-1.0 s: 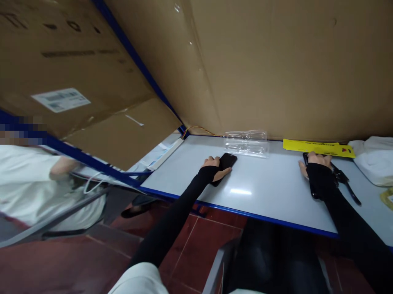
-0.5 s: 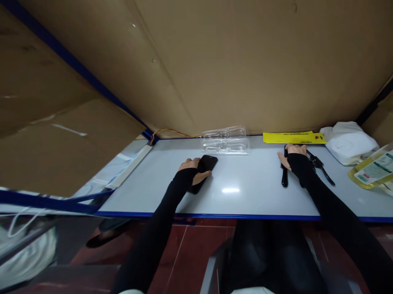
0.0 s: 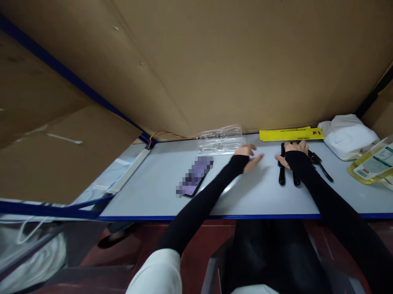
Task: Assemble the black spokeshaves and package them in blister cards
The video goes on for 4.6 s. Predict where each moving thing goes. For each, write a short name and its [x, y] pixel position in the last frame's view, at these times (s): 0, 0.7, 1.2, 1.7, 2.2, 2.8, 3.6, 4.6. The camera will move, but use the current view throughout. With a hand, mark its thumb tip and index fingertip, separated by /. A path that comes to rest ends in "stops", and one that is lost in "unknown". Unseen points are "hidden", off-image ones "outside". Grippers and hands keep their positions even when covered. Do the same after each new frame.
black spokeshave: [282, 164] [270, 160] [257, 156] [256, 159] [258, 158] [258, 156] stops
right hand: [277, 155]/[286, 152] [271, 152]/[274, 146] [257, 159]/[261, 151] [257, 162]/[258, 149] [265, 157]/[261, 161] [266, 155]/[262, 153] [265, 159]/[260, 158] [266, 157]/[262, 157]

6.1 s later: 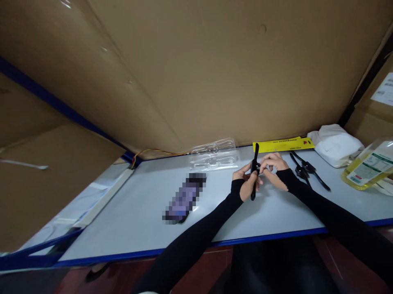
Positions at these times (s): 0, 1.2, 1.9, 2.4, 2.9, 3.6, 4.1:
black spokeshave: [255, 169] [250, 167] [249, 170] [249, 167] [251, 168] [255, 168] [252, 161]
left hand: [261, 169]/[259, 162] [256, 165]/[255, 163] [253, 166]/[253, 161] [253, 167]/[251, 162] [256, 167]/[254, 165] [260, 166]/[257, 162] [259, 164]/[257, 160]
right hand: [263, 169]/[260, 172] [260, 176]/[255, 165] [254, 175]/[255, 172] [256, 178]/[253, 170] [259, 177]/[259, 172] [256, 168]/[257, 166] [253, 167]/[255, 159]

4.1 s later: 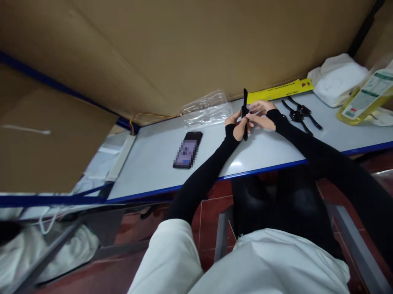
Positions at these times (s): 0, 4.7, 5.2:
black spokeshave: [245, 113] [237, 116] [237, 116]
left hand: [252, 114]/[250, 112] [262, 117]/[255, 114] unknown
right hand: [246, 118]/[248, 111] [257, 122]/[250, 109] [255, 116]/[255, 117]

